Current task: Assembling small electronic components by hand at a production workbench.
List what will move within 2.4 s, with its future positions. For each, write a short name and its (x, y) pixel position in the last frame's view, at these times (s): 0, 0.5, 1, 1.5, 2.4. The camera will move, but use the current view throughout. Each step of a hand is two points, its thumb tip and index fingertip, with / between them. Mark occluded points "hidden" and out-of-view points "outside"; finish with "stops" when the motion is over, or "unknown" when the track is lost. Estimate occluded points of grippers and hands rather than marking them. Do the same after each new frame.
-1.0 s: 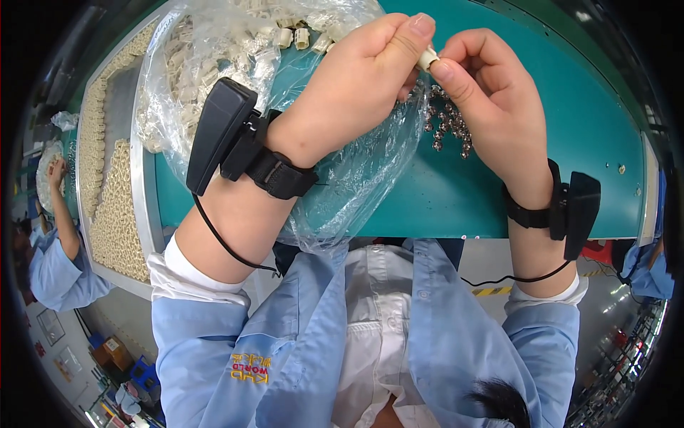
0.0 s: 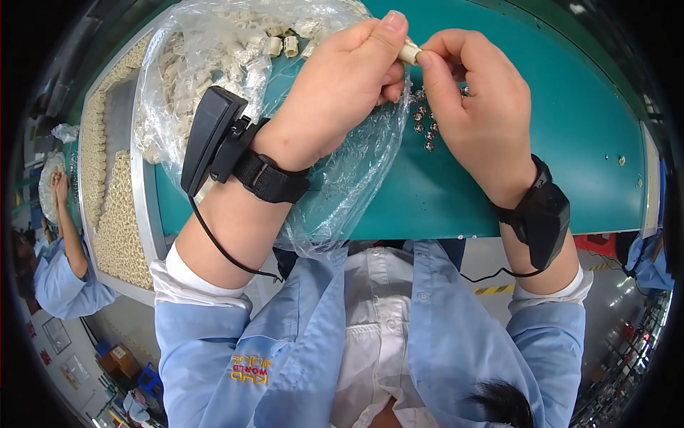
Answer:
cream plastic socket housing: (409, 52) (407, 47) (416, 55) (417, 54) (426, 55)
small silver metal contact: hidden (415, 49) (424, 64) (427, 60) hidden
left hand: (401, 19)/(404, 65) (395, 14)/(406, 59) (410, 21)/(410, 61) (400, 19)/(420, 57) (406, 27)/(430, 43)
right hand: (425, 54)/(431, 51) (422, 54)/(423, 44) (430, 63)/(437, 57) (433, 60)/(442, 54) (442, 71)/(458, 71)

